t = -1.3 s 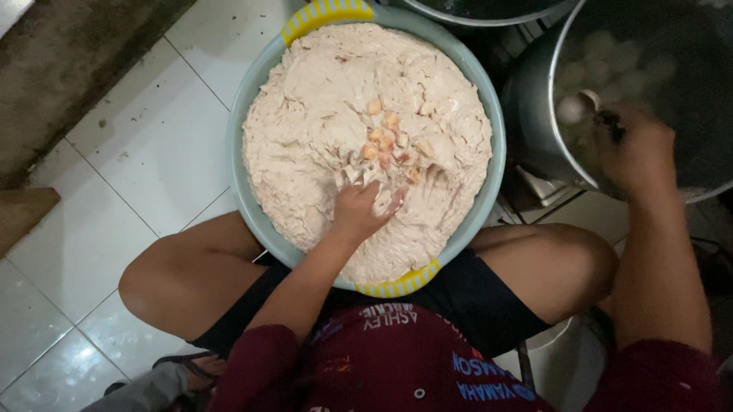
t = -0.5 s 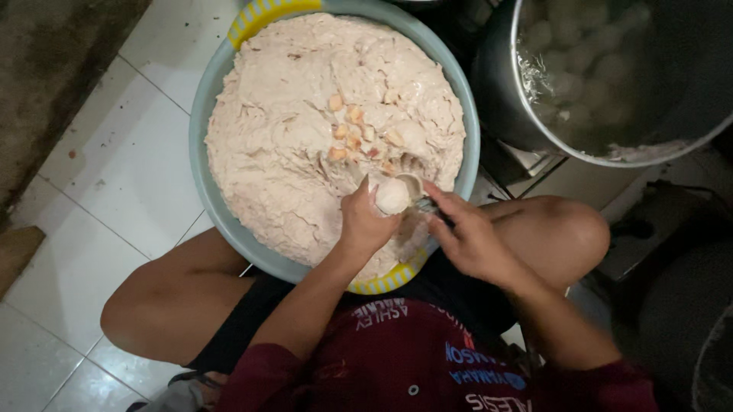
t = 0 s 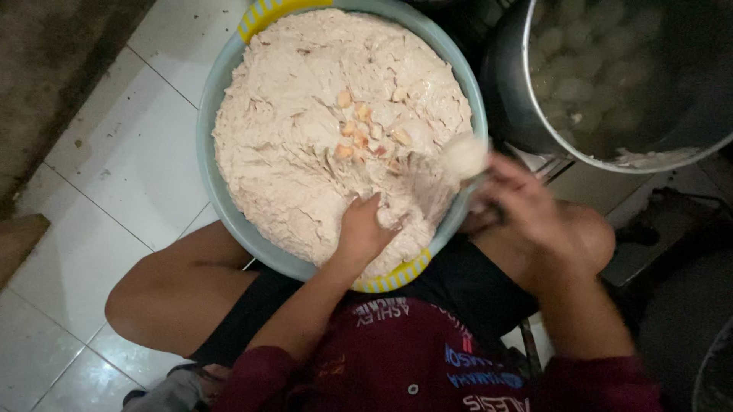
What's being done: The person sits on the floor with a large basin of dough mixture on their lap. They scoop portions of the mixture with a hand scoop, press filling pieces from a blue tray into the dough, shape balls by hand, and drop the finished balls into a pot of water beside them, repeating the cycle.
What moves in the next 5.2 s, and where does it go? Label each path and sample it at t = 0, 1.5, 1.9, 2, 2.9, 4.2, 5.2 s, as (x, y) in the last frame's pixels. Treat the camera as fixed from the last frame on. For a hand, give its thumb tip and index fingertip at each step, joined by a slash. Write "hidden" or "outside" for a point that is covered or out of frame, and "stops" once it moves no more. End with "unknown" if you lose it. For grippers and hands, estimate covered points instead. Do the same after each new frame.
metal scoop with dark handle: (472, 183) (431, 216) (575, 113) (591, 86) (434, 202) (614, 72) (438, 200)
dough ball: hidden (412, 198) (569, 74) (575, 63) hidden hidden hidden
dough ball: hidden hidden hidden hidden hidden (376, 207) (413, 188)
left hand: (411, 214)/(392, 194) (417, 222)/(401, 199) (412, 198)/(397, 194) (416, 201)/(394, 175) (423, 197)/(414, 174) (395, 206)/(381, 192) (425, 197)/(412, 175)
right hand: (486, 186)/(474, 160) (436, 225)/(424, 192) (575, 120)/(570, 90) (590, 93)/(598, 67) (442, 218)/(435, 176) (607, 106)/(627, 69) (444, 219)/(442, 176)

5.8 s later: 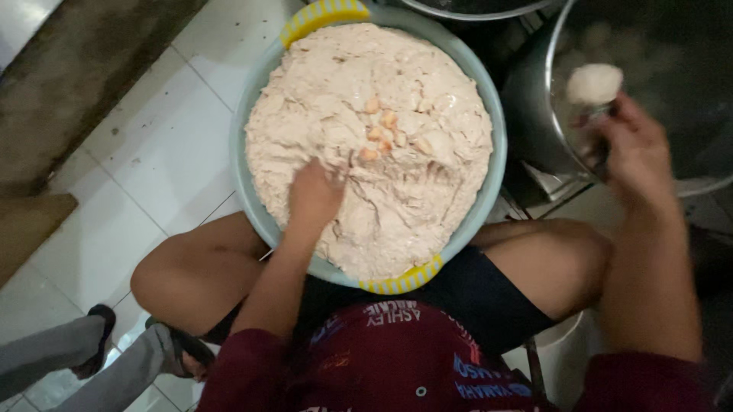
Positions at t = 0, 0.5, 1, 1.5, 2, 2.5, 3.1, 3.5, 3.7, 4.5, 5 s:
metal scoop with dark handle: (597, 114) (634, 101) (510, 170) (443, 222) (583, 127) (624, 101) (445, 210) (471, 210) (561, 153) (490, 187) (447, 220)
dough ball: hidden hidden (404, 183) (425, 203) (579, 94) hidden hidden hidden hidden hidden hidden
dough ball: hidden hidden hidden hidden hidden hidden (423, 198) (456, 185) (554, 117) hidden hidden
dough ball: hidden hidden hidden hidden hidden hidden hidden hidden hidden (417, 188) (429, 201)
left hand: (347, 173)/(322, 168) (391, 177)/(369, 159) (423, 197)/(412, 182) (436, 216)/(427, 197) (405, 199)/(396, 192) (416, 189)/(407, 187) (436, 206)/(426, 184) (424, 222)/(411, 199) (416, 204)/(406, 195) (437, 199)/(420, 183) (435, 216)/(428, 193)
right hand: (598, 127)/(592, 103) (627, 133)/(643, 108) (507, 192)/(508, 169) (447, 230)/(441, 190) (587, 133)/(581, 106) (620, 134)/(634, 111) (451, 228)/(447, 190) (480, 212)/(466, 192) (563, 155)/(556, 130) (502, 203)/(501, 180) (450, 229)/(443, 197)

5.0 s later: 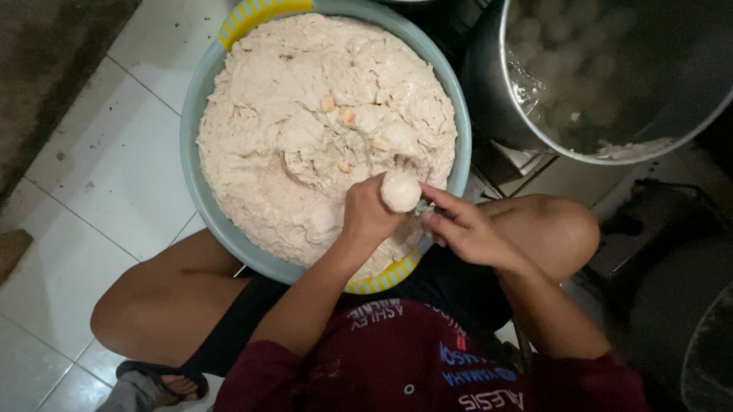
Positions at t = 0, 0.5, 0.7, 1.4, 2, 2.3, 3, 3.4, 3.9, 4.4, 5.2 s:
metal scoop with dark handle: (420, 208) (558, 84) (561, 76) (433, 185) (481, 174) (555, 88) (440, 179) (429, 202) (558, 82) (569, 92) (429, 196)
dough ball: (400, 191) (550, 51) hidden hidden hidden hidden hidden hidden hidden hidden hidden
dough ball: hidden hidden hidden (402, 177) (470, 138) (545, 58) hidden hidden hidden hidden hidden
dough ball: hidden hidden hidden hidden hidden hidden (404, 175) (408, 180) (547, 54) hidden hidden
left hand: (408, 205)/(398, 183) (410, 168)/(393, 159) (418, 157)/(397, 148) (420, 181)/(405, 160) (399, 205)/(382, 193) (378, 171)/(365, 171) (421, 181)/(404, 156) (408, 199)/(391, 176) (372, 167)/(354, 159) (393, 162)/(373, 139) (416, 191)/(408, 169)
right hand: (424, 218)/(414, 186) (560, 92)/(558, 61) (566, 95)/(570, 67) (440, 204)/(433, 159) (488, 167)/(468, 143) (560, 88)/(550, 71) (449, 199)/(442, 163) (434, 199)/(417, 177) (561, 87)/(555, 66) (563, 117)/(577, 95) (431, 204)/(417, 174)

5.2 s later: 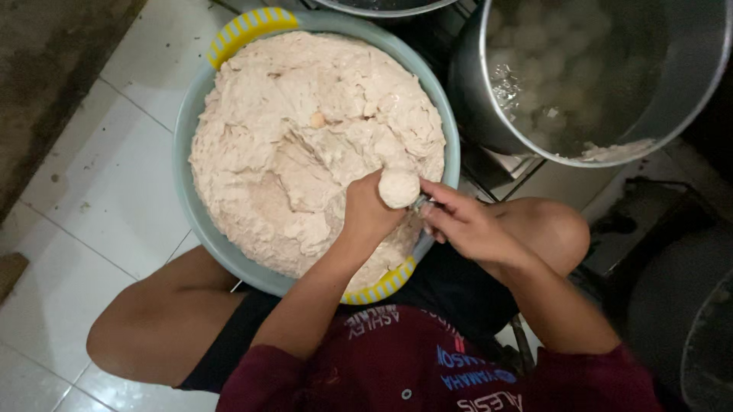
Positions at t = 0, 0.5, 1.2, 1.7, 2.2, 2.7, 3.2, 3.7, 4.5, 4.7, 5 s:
metal scoop with dark handle: (420, 204) (542, 91) (447, 166) (419, 201) (524, 115) (555, 73) (480, 135) (430, 176) (553, 60) (555, 50) (626, 89)
dough ball: (397, 187) (533, 59) hidden hidden hidden hidden hidden hidden hidden hidden hidden
dough ball: hidden hidden (376, 175) (397, 182) (518, 80) hidden hidden hidden hidden hidden hidden
dough ball: hidden hidden hidden hidden hidden hidden (398, 153) (406, 161) (536, 41) hidden hidden
left hand: (408, 199)/(399, 177) (350, 145)/(335, 139) (398, 180)/(379, 166) (411, 206)/(389, 167) (397, 125)/(373, 124) (367, 117)/(379, 127) (396, 142)/(397, 135) (417, 168)/(403, 152) (353, 189)/(309, 157) (347, 186)/(311, 159) (332, 189)/(295, 162)
right hand: (422, 212)/(408, 182) (546, 99)/(539, 74) (455, 179)/(444, 159) (418, 204)/(406, 174) (530, 111)/(516, 88) (552, 96)/(564, 74) (486, 153)/(485, 133) (434, 189)/(427, 147) (548, 72)/(550, 40) (548, 68)/(561, 22) (604, 111)/(635, 82)

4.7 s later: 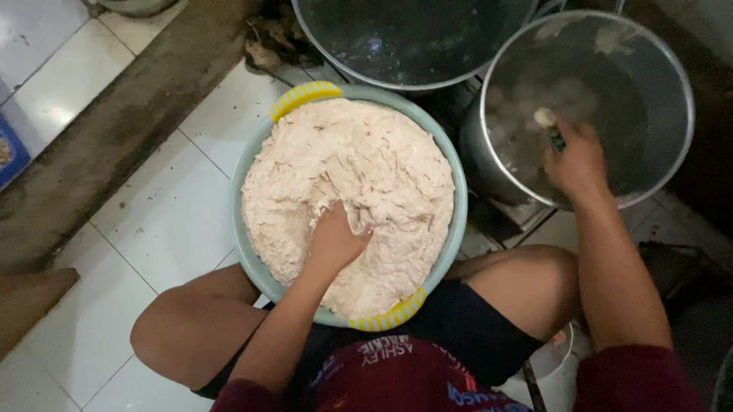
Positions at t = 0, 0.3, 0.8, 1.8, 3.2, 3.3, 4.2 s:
metal scoop with dark handle: (551, 127) (614, 159) outside hidden (445, 83) (445, 71) (412, 94)
blue tray of filling pieces: (7, 151) (7, 151) (7, 151) (7, 151) (7, 151) (7, 151) outside
left hand: (370, 231)/(340, 206) (356, 234)/(326, 208) (356, 218)/(332, 198) (301, 197)/(276, 185) (272, 153)/(257, 156) (276, 162)/(259, 157) (43, 132)/(2, 159)
right hand: (546, 140)/(554, 106) (597, 176)/(621, 154) outside outside (433, 105)/(440, 96) (435, 97)/(440, 92) (401, 113)/(407, 110)

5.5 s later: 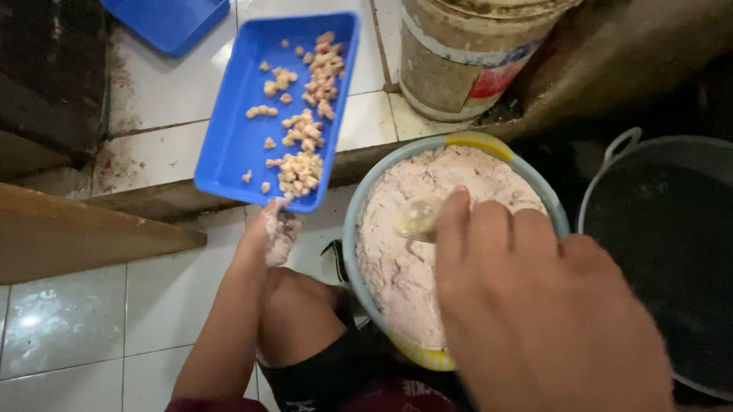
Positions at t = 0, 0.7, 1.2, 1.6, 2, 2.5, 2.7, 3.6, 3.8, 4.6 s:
metal scoop with dark handle: (426, 221) (594, 239) (578, 211) (568, 169) (607, 219) (568, 178) (584, 171) (545, 167) (528, 190) (501, 200)
blue tray of filling pieces: (281, 111) (487, 143) (488, 165) (486, 169) (392, 148) (368, 148) (361, 145) (308, 136) (342, 146) (357, 142)
handful of diced filling: (321, 89) (548, 139) (551, 189) (534, 172) (570, 221) (500, 250) stops
handful of diced filling: (300, 172) (471, 238) (459, 258) (455, 251) (409, 221) (398, 217) (396, 214) (361, 204) (382, 210) (487, 212)
left hand: (286, 196)/(288, 202) (446, 273)/(446, 267) (436, 288)/(435, 277) (429, 276)/(427, 262) (389, 256)/(388, 250) (383, 253)/(380, 243) (380, 250)/(379, 240) (358, 240)/(355, 230) (378, 249)/(375, 241) (382, 250)/(381, 243)
right hand: (475, 271)/(476, 208) (553, 249)/(549, 219) (579, 193)/(557, 169) (568, 161)/(537, 150) (556, 223)/(576, 207) (534, 190)/(536, 179) (554, 186)/(564, 174) (534, 186)/(546, 169) (521, 206)/(528, 192) (476, 230)/(483, 204)

